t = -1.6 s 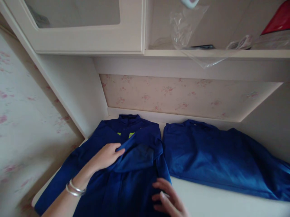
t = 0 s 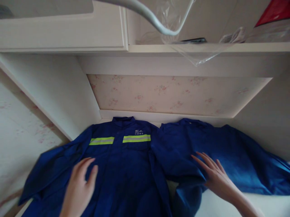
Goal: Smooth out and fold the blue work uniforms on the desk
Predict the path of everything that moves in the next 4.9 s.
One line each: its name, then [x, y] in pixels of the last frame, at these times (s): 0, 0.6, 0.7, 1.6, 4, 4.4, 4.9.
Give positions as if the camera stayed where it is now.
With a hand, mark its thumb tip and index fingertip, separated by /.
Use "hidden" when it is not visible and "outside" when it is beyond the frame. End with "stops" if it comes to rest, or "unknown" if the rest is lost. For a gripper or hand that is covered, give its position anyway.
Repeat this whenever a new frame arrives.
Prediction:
dark blue work jacket with split reflective stripe: [119, 169] [116, 168] [116, 167] [118, 166] [33, 178] stops
blue work jacket with split reflective stripe: [222, 154] [222, 154] [222, 154] [219, 137] [122, 179] [120, 180] [116, 173]
left hand: [95, 168]/[93, 160] [163, 179]/[160, 167] [171, 183]/[165, 166] [194, 173]/[195, 172] [106, 179]/[104, 163] [93, 175]/[94, 177] unknown
right hand: [199, 173]/[193, 157] [221, 180]/[210, 179] [213, 184]/[204, 184] [226, 141]/[217, 133] unknown

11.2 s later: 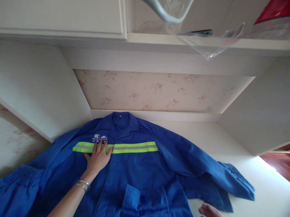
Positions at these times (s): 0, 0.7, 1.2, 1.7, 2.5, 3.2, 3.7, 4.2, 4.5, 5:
blue work jacket with full-width reflective stripe: [120, 175] [120, 175] [110, 165] [109, 163] [122, 151] stops
left hand: [111, 147]/[107, 141] [109, 141]/[107, 135] [107, 137]/[106, 132] [105, 134]/[104, 130] [147, 149]/[142, 156] [147, 149]/[142, 157] [148, 149]/[145, 156] [148, 149]/[146, 157] [149, 149]/[147, 157] [150, 149]/[148, 158]

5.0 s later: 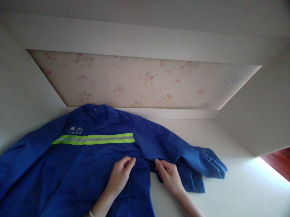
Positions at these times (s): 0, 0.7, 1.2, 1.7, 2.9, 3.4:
blue work jacket with full-width reflective stripe: [92, 166] [92, 166] [92, 166] [92, 166] [92, 166] [86, 180]
left hand: [136, 158]/[132, 168] [136, 158]/[133, 169] [136, 159]/[133, 169] [137, 159]/[133, 169] [134, 158]/[131, 169] outside/[149, 200]
right hand: [156, 161]/[158, 173] [156, 161]/[158, 172] [156, 161]/[158, 173] [156, 161]/[158, 173] [156, 161]/[158, 173] [161, 157]/[157, 152]

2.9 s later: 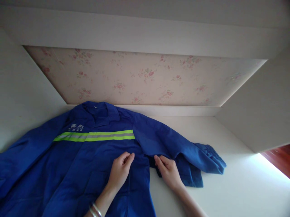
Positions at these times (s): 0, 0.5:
blue work jacket with full-width reflective stripe: [92, 164] [88, 174]
left hand: [134, 154]/[131, 165] [152, 210]/[149, 194]
right hand: [155, 157]/[158, 168] [160, 154]/[157, 149]

